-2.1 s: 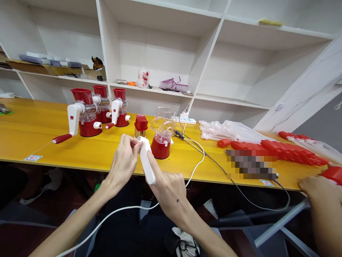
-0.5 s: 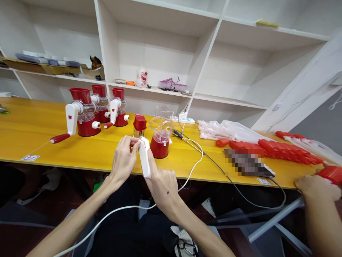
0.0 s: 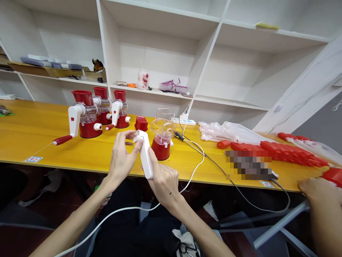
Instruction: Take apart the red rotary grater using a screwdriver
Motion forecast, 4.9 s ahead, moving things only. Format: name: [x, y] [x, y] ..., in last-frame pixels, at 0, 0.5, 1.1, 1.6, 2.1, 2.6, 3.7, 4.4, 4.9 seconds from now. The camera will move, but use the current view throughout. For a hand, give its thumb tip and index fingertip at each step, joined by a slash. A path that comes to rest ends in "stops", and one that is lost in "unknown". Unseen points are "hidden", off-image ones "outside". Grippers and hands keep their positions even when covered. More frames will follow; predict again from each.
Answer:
white crank handle with red grip: [145, 155] [133, 155] [129, 175] [131, 177] [126, 165] [121, 152] [124, 149] stops
small white plastic crank cover: hidden hidden hidden hidden [125, 172] [180, 159] [182, 150] stops
clear plastic grater housing: [164, 126] [164, 126] [164, 126] [164, 126] [164, 126] [164, 126] [164, 126] [163, 131] [161, 135]
red round grater base: [161, 149] [161, 149] [161, 149] [161, 149] [161, 149] [161, 149] [159, 149] [158, 158] [158, 164]
left hand: [141, 140]/[135, 134] [114, 128]/[137, 134] [131, 143]/[143, 146] [137, 143]/[144, 152] [121, 133]/[131, 143] [112, 127]/[125, 135] [135, 136]/[132, 139] [156, 150]/[146, 137] [165, 158]/[157, 148]
right hand: [149, 166]/[150, 145] [134, 183]/[139, 156] [142, 157]/[145, 159] [138, 159]/[147, 162] [147, 161]/[151, 173] [188, 147]/[192, 153] [161, 139]/[170, 131] [161, 146]/[167, 139] [162, 153]/[165, 141]

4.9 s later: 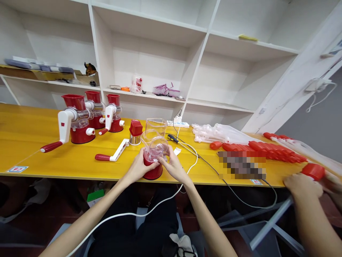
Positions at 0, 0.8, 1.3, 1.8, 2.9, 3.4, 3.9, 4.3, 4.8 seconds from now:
clear plastic grater housing: [156, 138] [155, 139] [181, 137] [183, 144] [137, 150] [154, 149] [149, 149] [143, 148] [139, 144]
red round grater base: [153, 168] [152, 168] [155, 147] [156, 141] stops
black and yellow screwdriver: [175, 140] [175, 140] [175, 140] [175, 140] [175, 140] [175, 140] [175, 140] [173, 138] [177, 132]
left hand: [160, 161]/[151, 152] [159, 164]/[151, 150] [160, 150]/[153, 137] [154, 145]/[146, 133] [148, 152]/[138, 137] [147, 154]/[140, 135] [151, 160]/[141, 137] [152, 161]/[141, 138] [152, 163]/[141, 137]
right hand: [157, 157]/[160, 144] [153, 150]/[163, 139] [184, 143]/[186, 141] [188, 144]/[175, 138] [151, 160]/[137, 179] unknown

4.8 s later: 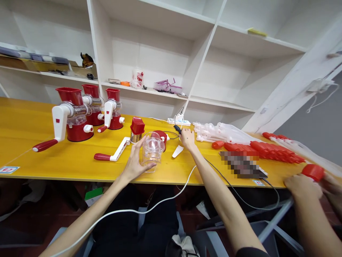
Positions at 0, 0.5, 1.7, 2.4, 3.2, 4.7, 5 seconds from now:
black and yellow screwdriver: [180, 131] [233, 133] [205, 127] [163, 104] [157, 103] stops
right hand: [177, 133]/[181, 130] [233, 126]/[239, 131] [230, 113]/[218, 121] [165, 75]/[166, 83] [154, 64]/[159, 63] [160, 68]/[158, 57] [164, 68]/[160, 57]

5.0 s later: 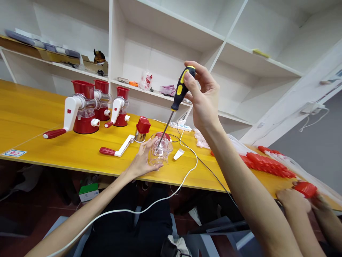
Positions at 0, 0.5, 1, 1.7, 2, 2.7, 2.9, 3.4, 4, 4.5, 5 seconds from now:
right hand: [189, 74]/[183, 63] [189, 75]/[183, 65] [188, 73]/[182, 66] [191, 74]/[183, 64] [189, 75]/[181, 66] [190, 75]/[182, 65] [191, 76]/[182, 63] [190, 75]/[185, 66] [188, 74]/[188, 72] [188, 73]/[188, 69] [191, 70]/[191, 69]

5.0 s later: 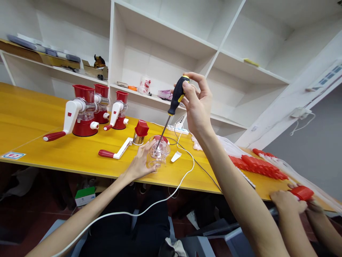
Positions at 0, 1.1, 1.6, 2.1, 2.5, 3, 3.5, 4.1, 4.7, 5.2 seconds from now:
right hand: [185, 80]/[186, 79] [186, 82]/[183, 77] [184, 82]/[183, 77] [186, 81]/[185, 79] [188, 81]/[185, 77] [183, 82]/[186, 77] [190, 79]/[184, 77] [190, 80]/[187, 75] [184, 81]/[185, 77] [193, 78]/[186, 77]

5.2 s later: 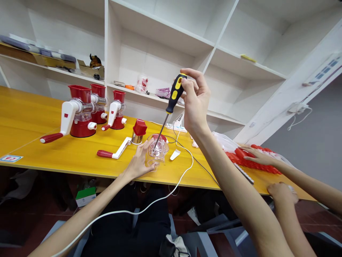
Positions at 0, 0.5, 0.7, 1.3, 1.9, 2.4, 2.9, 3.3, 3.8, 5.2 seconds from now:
right hand: [188, 75]/[182, 74] [182, 78]/[181, 73] [183, 79]/[182, 74] [176, 83]/[181, 73] [180, 80]/[181, 73] [181, 80]/[182, 73] [187, 79]/[183, 73] [181, 80]/[183, 73] [189, 77]/[183, 73] [185, 81]/[185, 74]

